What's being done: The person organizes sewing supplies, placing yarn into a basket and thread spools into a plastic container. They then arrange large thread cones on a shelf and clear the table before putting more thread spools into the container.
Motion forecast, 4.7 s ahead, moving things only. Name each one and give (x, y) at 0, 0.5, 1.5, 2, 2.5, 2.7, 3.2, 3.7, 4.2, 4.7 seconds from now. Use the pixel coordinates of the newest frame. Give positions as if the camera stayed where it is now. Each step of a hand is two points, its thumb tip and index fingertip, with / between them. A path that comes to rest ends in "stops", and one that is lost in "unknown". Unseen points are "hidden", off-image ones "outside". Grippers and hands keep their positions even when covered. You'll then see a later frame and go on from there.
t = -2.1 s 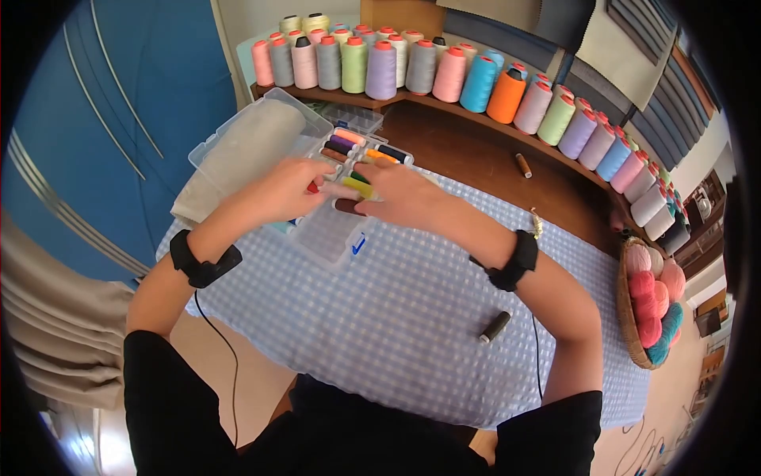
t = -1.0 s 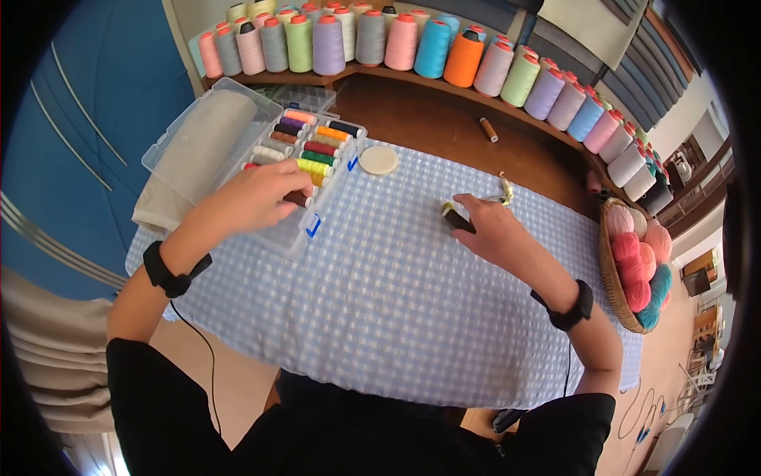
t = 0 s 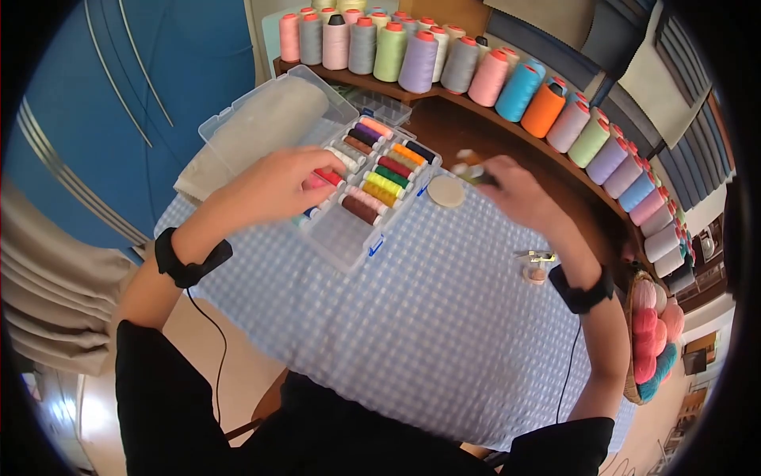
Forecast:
round cream disc: (446, 190) (446, 190) (442, 190) (385, 170) (361, 180) stops
metal thread snips: (534, 255) (534, 255) hidden hidden (535, 255) (533, 257) (531, 256) (558, 238) (551, 240) (427, 163)
dark olive thread spool: (480, 177) (343, 230) stops
amber brown thread spool: (470, 157) (432, 176) (351, 220) stops
left hand: (331, 194)/(338, 175) (320, 231)/(341, 212) (220, 128)/(212, 107) (214, 118)/(201, 103) (212, 97)/(221, 88) (233, 94)/(244, 91) (293, 145)/(294, 124) (290, 146)/(291, 127) (313, 173)/(315, 143) (307, 162)/(304, 131)
right hand: (479, 188)/(475, 172) (383, 249)/(382, 220) (446, 213)/(454, 191) (395, 188)/(399, 160) (544, 262)/(539, 249) (545, 264)/(538, 251) (546, 267)/(546, 260) (559, 242)/(561, 241) (557, 227)/(560, 245) (447, 157)/(438, 159)

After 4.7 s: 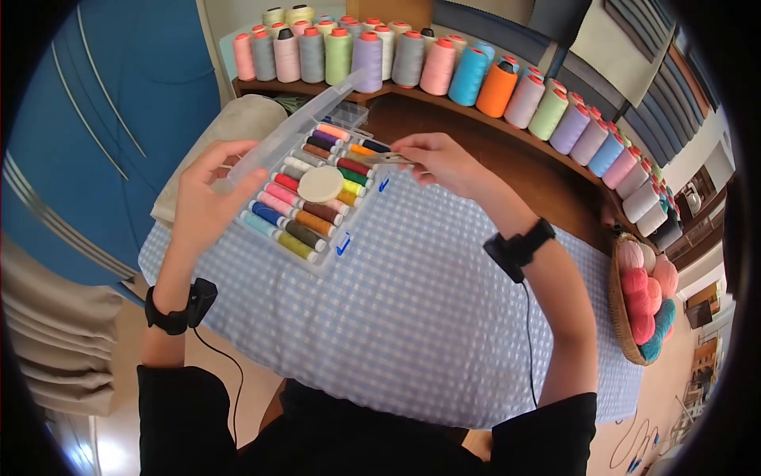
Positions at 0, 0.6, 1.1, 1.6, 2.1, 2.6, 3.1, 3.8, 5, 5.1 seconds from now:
large clear organizer box with blue latches: (314, 194) (313, 193) (327, 191) (326, 193) (322, 193) (306, 192) (301, 186) (315, 191) (448, 178) (447, 178)
metal thread snips: (383, 158) (357, 154) (359, 162) (359, 162) (359, 162) (359, 162) hidden hidden hidden hidden
coiled beige ribbon: (511, 250) (511, 250) (511, 250) (511, 250) (509, 248) (344, 218) (399, 161) stops
small cream cord bundle: (527, 219) (527, 219) (525, 220) (524, 220) (495, 203) (459, 183) (417, 162) stops
left hand: (262, 173)/(256, 144) (281, 194)/(273, 155) (265, 191)/(260, 154) (255, 181)/(257, 150) (267, 186)/(263, 152) (275, 193)/(265, 155) (326, 280)/(326, 237) (311, 279)/(302, 220) (380, 202)/(407, 179) (379, 200)/(410, 184)
right hand: (401, 149)/(393, 152) (373, 169)/(366, 155) (459, 177)/(453, 170) (536, 223)/(527, 212) (508, 258)/(505, 245) (351, 224)/(345, 212) (409, 186)/(412, 171) (387, 144)/(384, 150) (501, 233)/(503, 217) (493, 246)/(487, 239)

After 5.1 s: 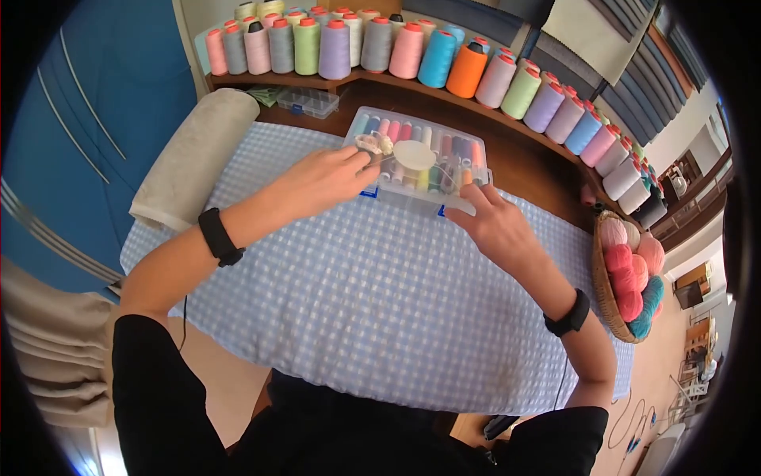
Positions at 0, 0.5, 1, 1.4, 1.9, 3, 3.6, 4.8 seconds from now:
left hand: (347, 182)/(377, 165) (360, 200)/(361, 195) (371, 196)/(368, 192) (361, 186)/(364, 180) (368, 187)/(367, 172) (361, 189)/(363, 177) (365, 189)/(369, 175) (357, 181)/(358, 169)
right hand: (465, 224)/(459, 217) (451, 224)/(451, 221) (466, 203)/(460, 191) (462, 211)/(457, 190) (464, 208)/(455, 188) (460, 208)/(462, 186) (463, 205)/(463, 185) (384, 182)/(386, 177)

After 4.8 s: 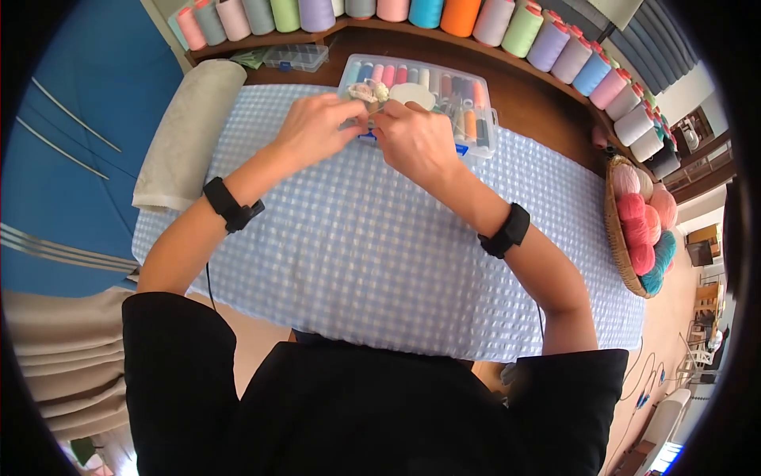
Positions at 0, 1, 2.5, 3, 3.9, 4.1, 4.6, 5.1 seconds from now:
small clear plastic case: (296, 56) (307, 54) (279, 56) stops
left hand: (353, 131)/(353, 120) (313, 68)/(292, 58) (325, 136)/(313, 124) (290, 185)/(277, 142) (363, 120)/(362, 98) (360, 128)/(364, 101) (356, 129)/(370, 87) (334, 106)/(356, 101)
right hand: (382, 130)/(384, 125) (530, 191)/(533, 168) (587, 300)/(594, 280) (622, 296)/(632, 292) (485, 145)/(493, 138) (462, 141)/(475, 133) (459, 152)/(470, 124) (379, 143)/(381, 120)

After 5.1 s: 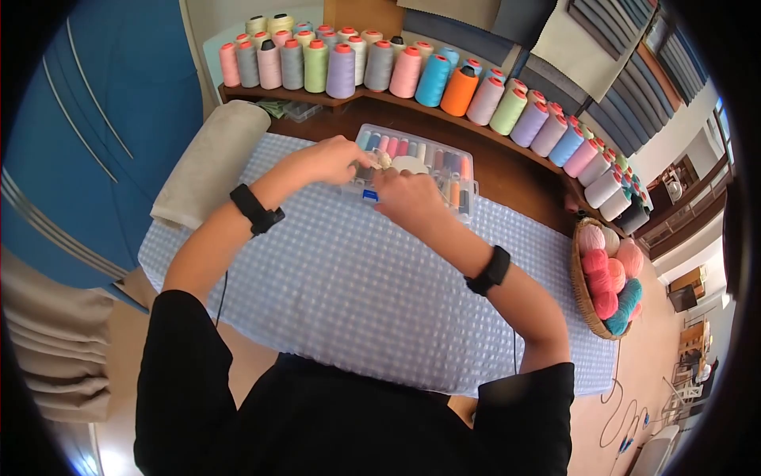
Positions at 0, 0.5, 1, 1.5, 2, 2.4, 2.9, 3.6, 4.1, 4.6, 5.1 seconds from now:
large clear organizer box with blue latches: (411, 171) (412, 172) (410, 174) (407, 173) (410, 166) (424, 135) (431, 143) (423, 149) (389, 133) (324, 164) (270, 184)
peach thread spool: hidden hidden hidden (466, 170) hidden hidden hidden (483, 163) (478, 194) stops
purple thread spool: hidden hidden hidden (457, 165) hidden hidden hidden (478, 172) (484, 203) stops
left hand: (348, 169)/(365, 166) (347, 164)/(363, 165) (336, 174)/(338, 175) (358, 144)/(351, 162) (379, 131)/(379, 142) (389, 111)/(368, 95) (403, 164)/(377, 105) (387, 134)/(378, 118) (336, 86)/(337, 83) (234, 152)/(228, 126) (194, 188)/(199, 175)
right hand: (380, 204)/(384, 186) (374, 204)/(374, 197) (465, 194)/(482, 207) (515, 121)/(489, 133) (429, 166)/(444, 152) (455, 145)/(483, 143) (477, 151)/(490, 150) (496, 166)/(486, 162) (502, 169)/(490, 174) (437, 137)/(405, 141) (351, 179)/(360, 169)

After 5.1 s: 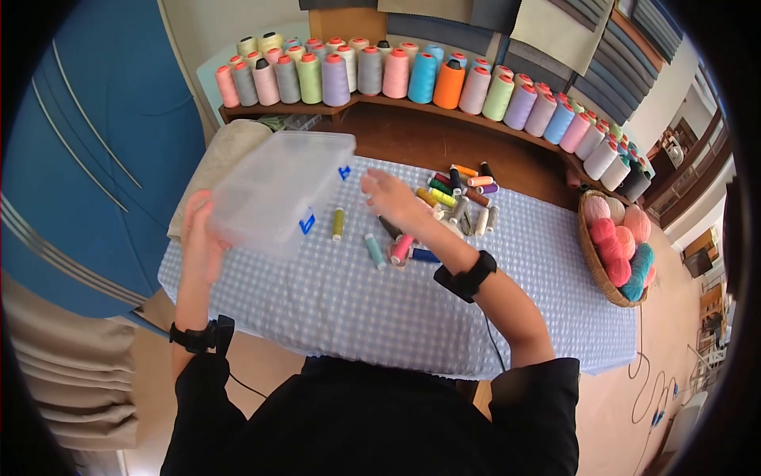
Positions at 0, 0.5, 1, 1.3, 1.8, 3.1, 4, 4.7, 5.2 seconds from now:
large clear organizer box with blue latches: (281, 193) (294, 159) stops
yellow-green thread spool: (338, 223) (338, 223) (338, 223) (340, 221) (368, 215) (368, 215) (368, 215) (368, 215) hidden
wicker basket: (612, 248) (612, 248) (612, 248) (612, 248) (612, 248) (561, 199) (565, 185) (580, 187) (583, 187)
hot pink yarn skein: (610, 251) (610, 251) (610, 251) (610, 251) (610, 251) (540, 211) (367, 159) stops
left hand: (210, 201)/(213, 189) (251, 161)/(248, 151) (312, 228)/(302, 204) (342, 239)/(345, 216) (366, 237)/(369, 216) (506, 240)/(520, 190) (455, 247)/(490, 200) (459, 248)/(477, 207) (520, 142)/(527, 125)
right hand: (357, 179)/(364, 169) (360, 257)/(351, 233) (487, 250)/(487, 229) (647, 262)/(659, 262) (638, 291)/(631, 291) (619, 163)/(609, 128) (618, 116)/(617, 105) (612, 118)/(617, 104) (620, 124)/(622, 116)

